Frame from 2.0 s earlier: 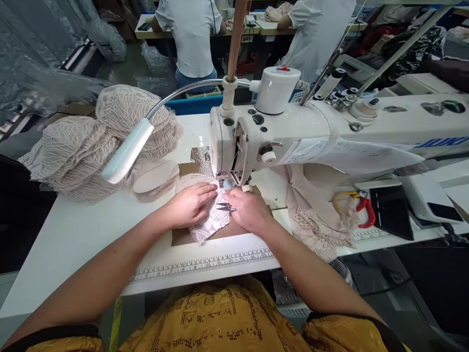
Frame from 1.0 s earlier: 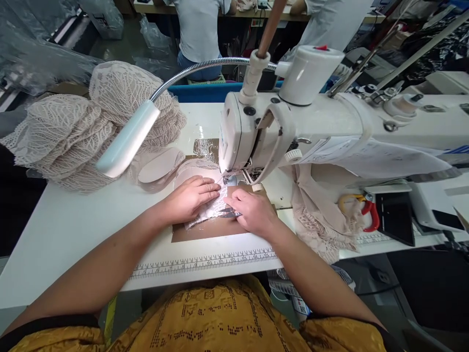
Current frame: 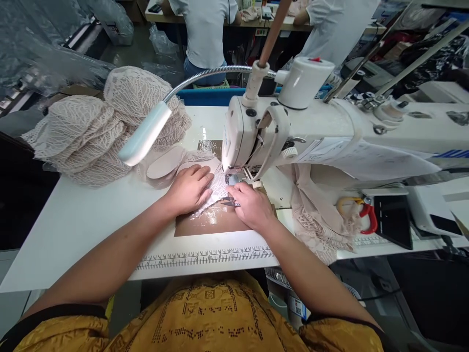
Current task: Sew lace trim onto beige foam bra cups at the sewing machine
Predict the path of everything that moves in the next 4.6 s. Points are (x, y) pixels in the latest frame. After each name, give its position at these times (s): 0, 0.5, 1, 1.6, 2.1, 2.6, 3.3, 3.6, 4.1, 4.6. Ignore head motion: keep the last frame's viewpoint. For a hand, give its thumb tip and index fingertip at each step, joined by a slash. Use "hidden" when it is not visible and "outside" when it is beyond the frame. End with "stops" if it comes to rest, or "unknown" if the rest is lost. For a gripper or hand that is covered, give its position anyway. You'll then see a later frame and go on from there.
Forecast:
black thread snips: (231, 201) (234, 217) (232, 205) (226, 207) (236, 206) (235, 215) (226, 214) (229, 207) (211, 238) (237, 206)
beige foam bra cup with lace: (205, 184) (202, 240) (203, 242) (208, 249) (215, 246) (206, 252) (209, 254) (212, 252) (205, 248) (240, 258)
beige foam bra cup with lace: (163, 164) (163, 164) (163, 164) (163, 164) (163, 164) (163, 164) (163, 164) (163, 164) (175, 194) (165, 221)
left hand: (212, 190)/(215, 177) (205, 207)/(209, 184) (212, 211)/(208, 210) (223, 216)/(212, 222) (194, 210)/(193, 197) (204, 225)/(204, 219) (219, 220)/(216, 222) (223, 222)/(218, 221) (185, 184)/(183, 163) (188, 189)/(188, 192)
right hand: (239, 202)/(226, 189) (229, 218)/(217, 216) (225, 206)/(218, 197) (222, 209)/(218, 209) (227, 211)/(227, 213) (226, 227)/(231, 225) (221, 220)/(217, 214) (225, 210)/(223, 207) (221, 229)/(212, 231) (223, 214)/(219, 201)

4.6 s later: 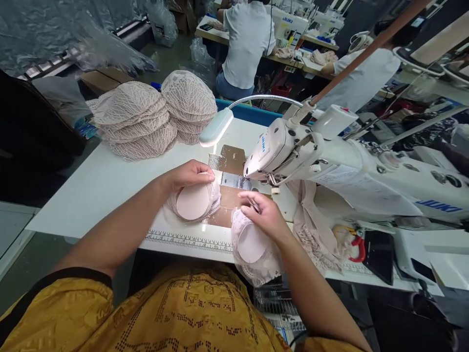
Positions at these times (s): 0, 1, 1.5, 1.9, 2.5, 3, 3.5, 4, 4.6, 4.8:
black thread snips: (254, 204) (238, 199) (230, 196) (236, 194) (237, 190) (237, 190) (230, 192) (231, 194) (249, 198) (247, 201)
beige foam bra cup with lace: (194, 200) (201, 214) (203, 216) (206, 216) (201, 208) (211, 212) (207, 207) (207, 212) (223, 208) (225, 199)
left hand: (216, 180)/(213, 183) (225, 199)/(219, 203) (228, 200)/(216, 205) (202, 203)/(200, 201) (215, 190)/(212, 192) (228, 199)/(222, 200) (226, 195)/(227, 196) unknown

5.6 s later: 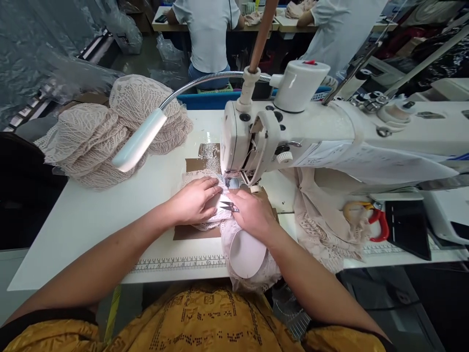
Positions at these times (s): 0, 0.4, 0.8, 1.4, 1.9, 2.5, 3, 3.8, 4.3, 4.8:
black thread snips: (229, 206) (230, 206) (228, 206) (229, 208) (230, 208) (228, 209) (229, 208) (229, 211) (232, 204) (269, 228)
beige foam bra cup with lace: (207, 202) (209, 198) (209, 193) (204, 191) (203, 185) (202, 183) (202, 182) (200, 181) (197, 179) hidden
left hand: (216, 207)/(222, 190) (212, 208)/(225, 188) (210, 203)/(225, 185) (218, 203)/(227, 193) (217, 197)/(226, 191) (215, 195)/(223, 187) (217, 197)/(225, 192) stops
right hand: (236, 208)/(226, 197) (236, 208)/(226, 196) (235, 208)/(226, 193) (236, 208)/(225, 196) (237, 208)/(225, 197) (233, 207)/(221, 196) (237, 207)/(226, 197) (237, 208)/(226, 199) (241, 204)/(228, 191) (258, 227)/(265, 232)

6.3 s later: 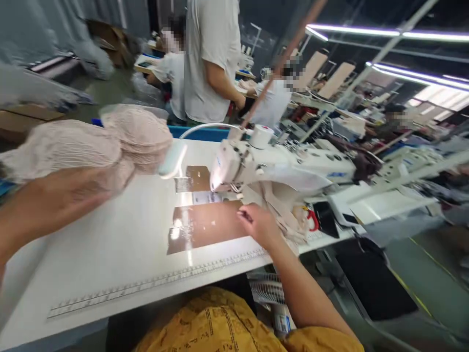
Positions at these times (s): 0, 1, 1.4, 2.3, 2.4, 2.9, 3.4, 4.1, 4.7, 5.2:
black thread snips: (245, 215) (292, 253) (241, 236) (240, 222) (245, 222) (255, 222) stops
beige foam bra cup with lace: hidden (242, 254) (145, 260) (184, 229) (188, 233) (211, 232) (210, 239) (208, 250) (204, 243) (209, 256)
beige foam bra cup with lace: hidden hidden hidden (107, 269) (90, 245) stops
left hand: (112, 190)/(113, 172) (248, 254)/(243, 271) (170, 240)/(169, 240) (124, 225)/(132, 195) (157, 235)/(177, 213) (195, 249)/(197, 231) (173, 290)/(179, 257) (203, 267)/(188, 279) (193, 248)/(182, 254) (194, 283)/(202, 263)
right hand: (244, 215)/(239, 213) (276, 254)/(271, 248) (244, 239)/(229, 233) (237, 223)/(235, 218) (240, 224)/(238, 217) (217, 242)/(213, 236) unknown

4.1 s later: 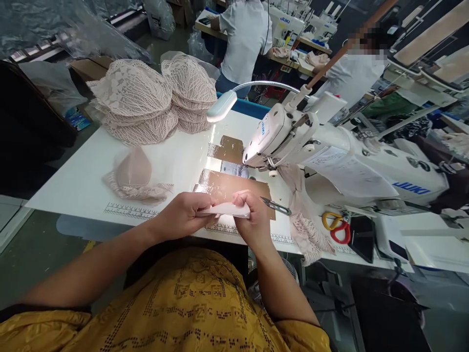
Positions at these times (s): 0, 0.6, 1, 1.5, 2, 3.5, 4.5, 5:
beige foam bra cup with lace: (226, 209) (224, 202) (226, 211) (219, 221) (218, 208) (212, 219) (230, 216) (222, 140)
left hand: (220, 217)/(204, 222) (214, 201)/(202, 203) (210, 224)/(219, 214) (203, 230)/(210, 229) (193, 191)/(206, 194) (206, 217)/(211, 211) (230, 205)/(225, 211) (214, 156)/(207, 161)
right hand: (232, 206)/(236, 211) (233, 199)/(236, 208) (231, 212)/(228, 219) (234, 209)/(236, 197) (240, 208)/(238, 218) (213, 212)/(217, 220) (230, 204)/(232, 212) (265, 190)/(259, 190)

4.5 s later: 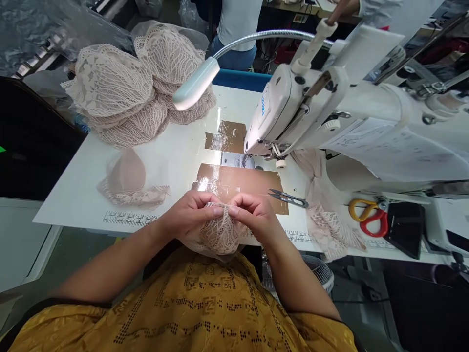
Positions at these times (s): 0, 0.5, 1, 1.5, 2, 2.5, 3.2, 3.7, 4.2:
beige foam bra cup with lace: (218, 232) (211, 129) (232, 165) (230, 160) (230, 154) (224, 154) (169, 182) (169, 182) (131, 185)
beige foam bra cup with lace: (130, 179) (130, 179) (130, 179) (130, 179) (130, 179) (130, 179) (121, 190) (212, 220) (341, 223)
left hand: (226, 210)/(222, 216) (205, 151)/(198, 158) (242, 180)/(239, 184) (242, 171)/(243, 170) (241, 168)/(246, 166) (238, 169)/(241, 157) (101, 183)/(103, 180) (193, 208)/(202, 190) (166, 213)/(162, 184)
right hand: (226, 208)/(231, 216) (271, 185)/(265, 185) (248, 183)/(240, 185) (253, 178)/(242, 171) (252, 180)/(241, 173) (252, 179)/(242, 169) (247, 180)/(241, 171) (202, 216)/(200, 206) (274, 233)/(260, 228)

